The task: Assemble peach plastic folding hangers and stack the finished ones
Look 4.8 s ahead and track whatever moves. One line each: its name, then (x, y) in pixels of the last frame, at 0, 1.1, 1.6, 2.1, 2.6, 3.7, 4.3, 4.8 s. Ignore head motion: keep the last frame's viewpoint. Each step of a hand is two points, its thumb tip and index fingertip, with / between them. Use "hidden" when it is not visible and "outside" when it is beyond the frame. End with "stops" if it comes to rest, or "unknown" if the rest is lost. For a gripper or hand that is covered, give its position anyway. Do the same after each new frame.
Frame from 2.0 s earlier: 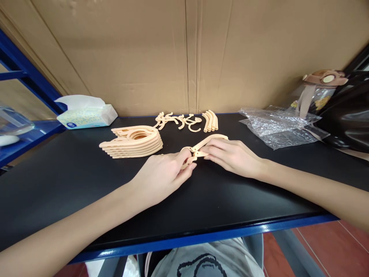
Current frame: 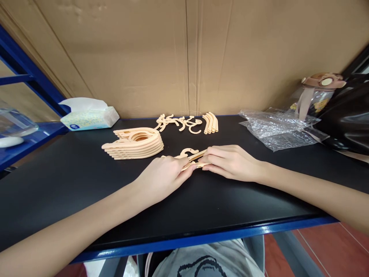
peach plastic hanger half: (188, 165) (189, 164) (187, 167) (188, 170) (188, 172) stops
peach plastic folding hanger arm: (202, 155) (206, 143) (204, 146) (202, 146) (200, 147) stops
left hand: (194, 166)/(185, 174) (194, 166)/(183, 174) (194, 168)/(182, 176) (194, 171)/(182, 177) (193, 175)/(182, 177) (191, 177)/(183, 177) (191, 180)/(183, 179) (192, 176)/(183, 176)
right hand: (205, 168)/(203, 164) (207, 162)/(207, 161) stops

